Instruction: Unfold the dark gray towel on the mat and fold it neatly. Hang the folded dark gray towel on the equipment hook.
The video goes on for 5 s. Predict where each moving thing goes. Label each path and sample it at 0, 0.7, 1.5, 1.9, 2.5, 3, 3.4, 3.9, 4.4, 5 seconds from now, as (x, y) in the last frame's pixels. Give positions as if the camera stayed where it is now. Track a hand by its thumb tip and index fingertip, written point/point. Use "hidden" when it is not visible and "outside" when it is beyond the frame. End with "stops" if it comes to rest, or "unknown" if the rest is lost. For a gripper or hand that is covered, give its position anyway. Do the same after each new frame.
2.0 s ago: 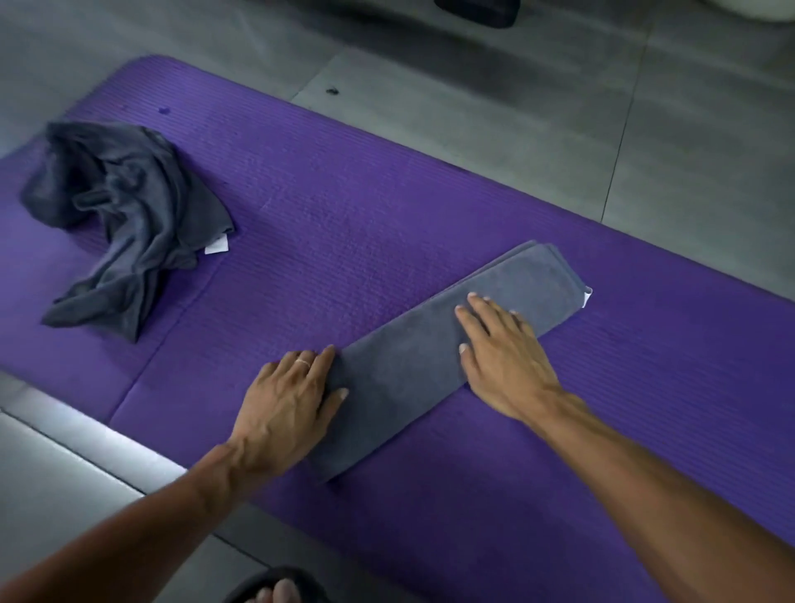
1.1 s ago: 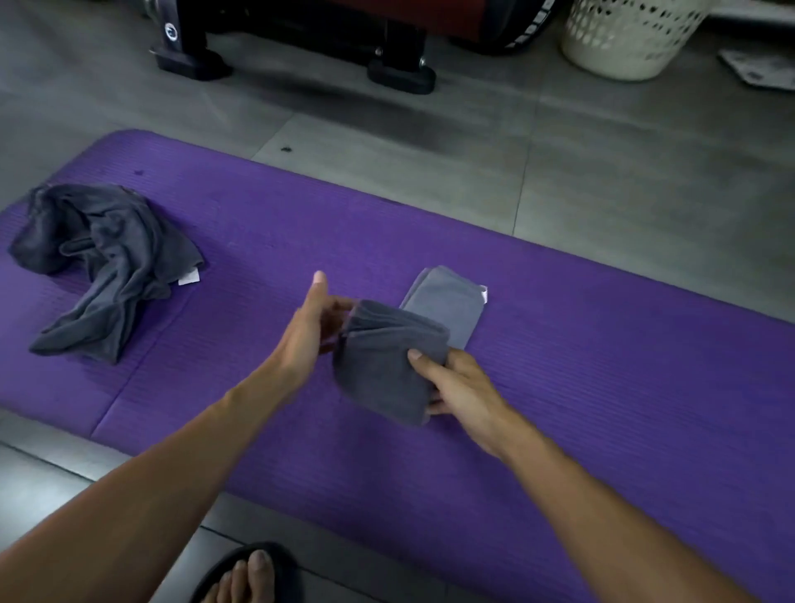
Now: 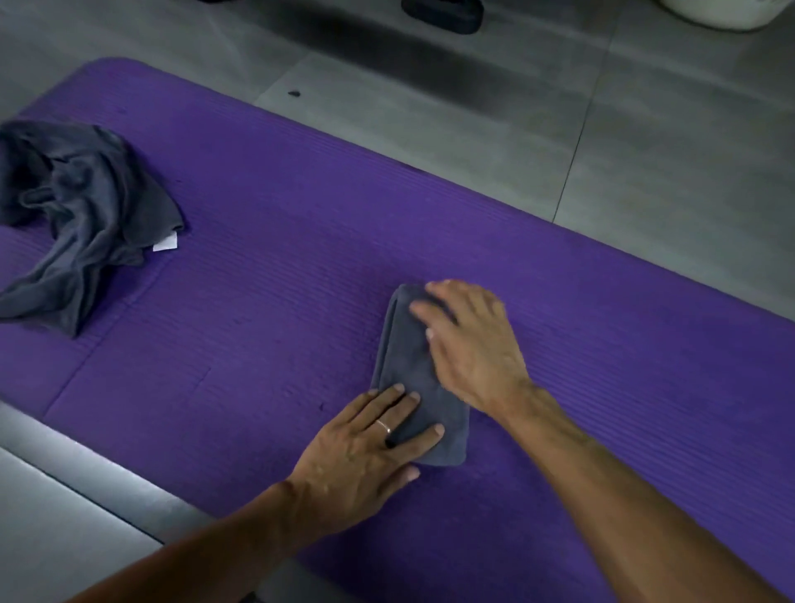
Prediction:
dark gray towel: (420, 373) (423, 367) (420, 323) (598, 283) hidden hidden hidden hidden hidden hidden
left hand: (412, 468)/(433, 427) (418, 462)/(439, 409) (386, 297)/(378, 298) (488, 351)/(460, 328) unknown
right hand: (430, 335)/(416, 302) (440, 353)/(417, 324) (441, 359)/(472, 328) (621, 347)/(708, 311) unknown

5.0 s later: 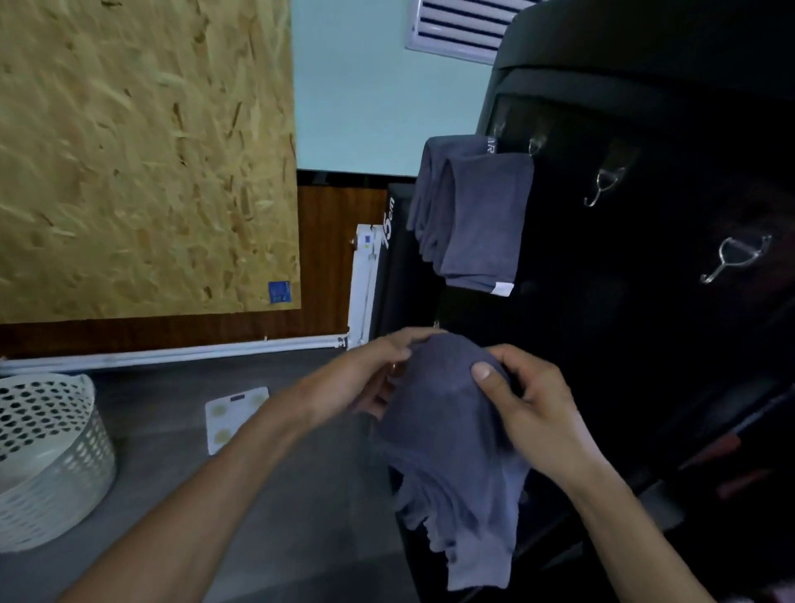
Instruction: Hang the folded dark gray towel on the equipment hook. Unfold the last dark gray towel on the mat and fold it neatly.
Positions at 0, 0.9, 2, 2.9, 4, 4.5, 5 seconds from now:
dark gray towel: (445, 429) (528, 274) (518, 255) (583, 303) hidden hidden hidden
left hand: (425, 363)/(447, 333) (556, 202)/(561, 199) (544, 209)/(566, 197) outside unknown
right hand: (473, 366)/(459, 371) (588, 236)/(598, 216) (551, 227)/(589, 212) (435, 589)/(432, 527) unknown

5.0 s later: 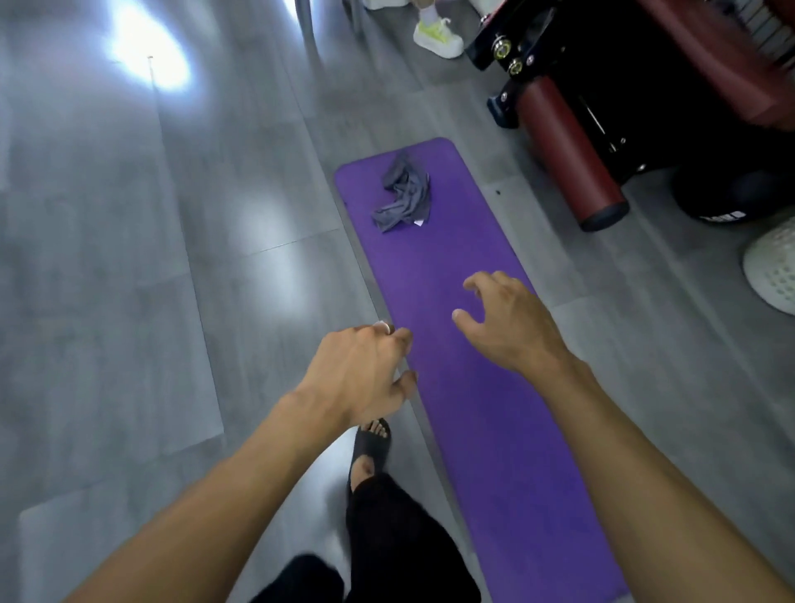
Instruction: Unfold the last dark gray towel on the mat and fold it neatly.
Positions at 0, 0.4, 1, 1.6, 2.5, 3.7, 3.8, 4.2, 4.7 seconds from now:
dark gray towel with white logo: (407, 194) (407, 194) (407, 194) (421, 203) (475, 325) (468, 350) (471, 347) (462, 339) (482, 343)
left hand: (418, 364)/(406, 344) (392, 185)/(387, 183) (393, 220)/(394, 207) (427, 228)/(429, 225) (492, 334)/(495, 332) (462, 389)/(474, 393) (454, 366)/(469, 369) (416, 317)/(436, 314) (441, 283)/(459, 286)
right hand: (455, 308)/(468, 284) (426, 146)/(438, 139) (416, 212)/(422, 205) (450, 224)/(447, 223) (512, 364)/(514, 370) (476, 430)/(482, 431) (479, 399)/(486, 397) (462, 346)/(463, 342) (426, 318)/(445, 312)

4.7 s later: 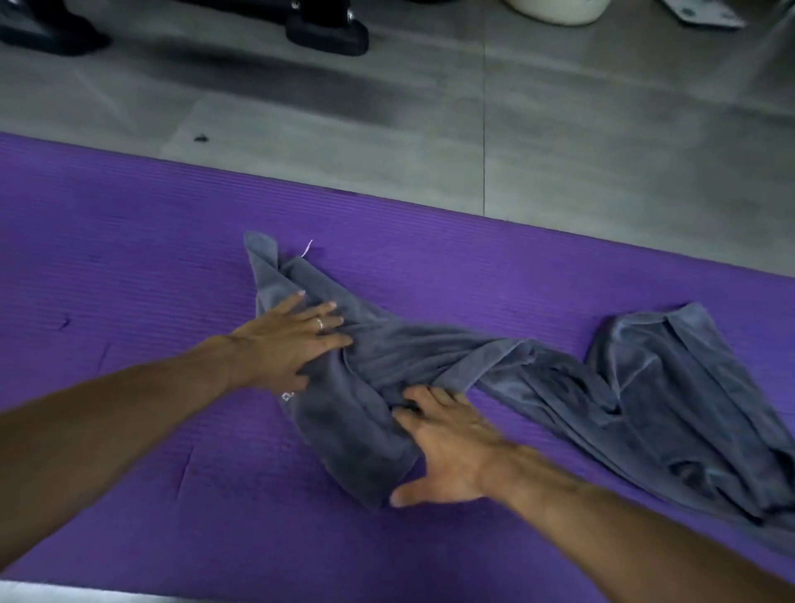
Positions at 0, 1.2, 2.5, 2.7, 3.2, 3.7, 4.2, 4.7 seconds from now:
dark gray towel with white logo: (522, 373) (319, 343) (226, 390) (207, 396) (313, 381) (311, 376) (369, 371) (459, 373)
left hand: (312, 374)/(349, 335) (93, 400)/(76, 410) (69, 408)/(34, 381) (78, 354)/(67, 333) (247, 251)/(253, 245) (242, 227)/(247, 224) (332, 241)/(340, 231) (497, 261)/(497, 245)
right hand: (391, 490)/(396, 415) (183, 184)/(191, 168) (83, 248)/(78, 220) (148, 232)/(146, 211) (336, 281)/(335, 273) (319, 244)/(315, 241) (489, 267)/(492, 255) (616, 291)/(605, 269)

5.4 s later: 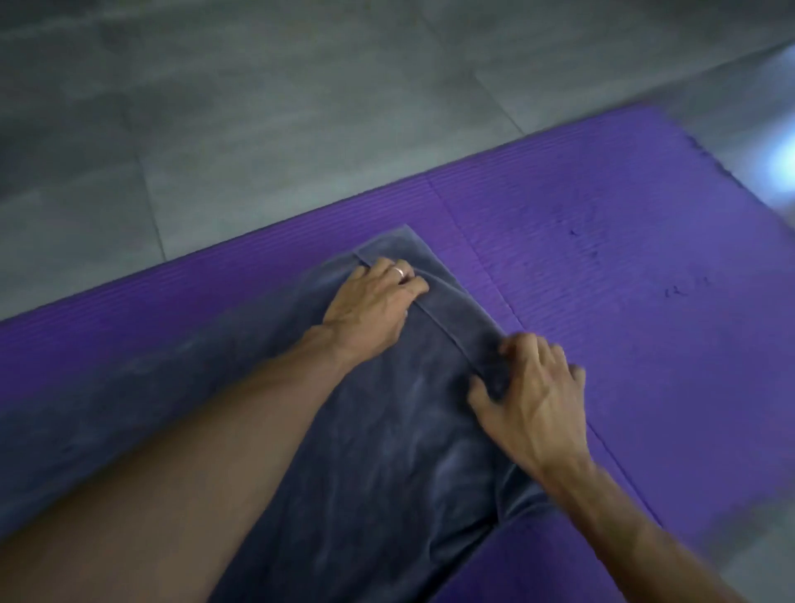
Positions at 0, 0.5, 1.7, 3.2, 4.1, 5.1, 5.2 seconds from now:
dark gray towel with white logo: (329, 460) (317, 487) (386, 440) outside outside outside outside
left hand: (405, 305)/(425, 277) (381, 324)/(385, 315) (500, 307)/(497, 257) (117, 356)/(154, 334) outside outside outside
right hand: (473, 382)/(502, 360) (523, 521)/(520, 507) (526, 356)/(543, 334) outside outside outside outside

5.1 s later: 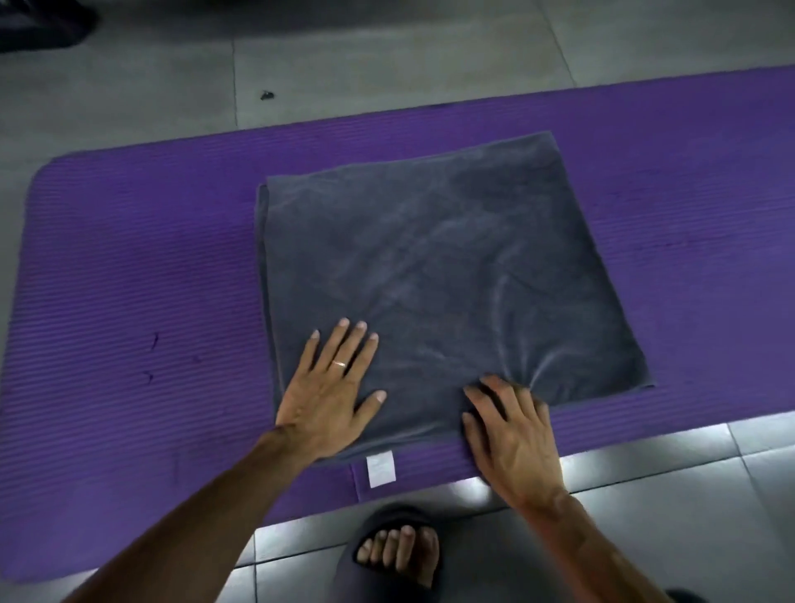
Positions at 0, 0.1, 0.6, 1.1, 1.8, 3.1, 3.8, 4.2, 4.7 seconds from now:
dark gray towel with white logo: (441, 292) (438, 290) (413, 283) (431, 292) (438, 293) (428, 293) (377, 313) (371, 319) (371, 306)
left hand: (377, 392)/(365, 340) (380, 391)/(370, 338) (463, 353)/(441, 306) (437, 201)/(410, 167) (444, 203)/(411, 167) (517, 277)/(511, 281) (302, 378)/(315, 361) (279, 377)/(274, 383) (282, 334)/(262, 328)
right hand: (469, 412)/(471, 394) (506, 410)/(511, 388) (638, 355)/(659, 334) (504, 189)/(508, 164) (538, 166)/(533, 143) (534, 186)/(522, 186) (304, 192)/(289, 186) (276, 225)/(257, 216) (292, 201)/(261, 188)

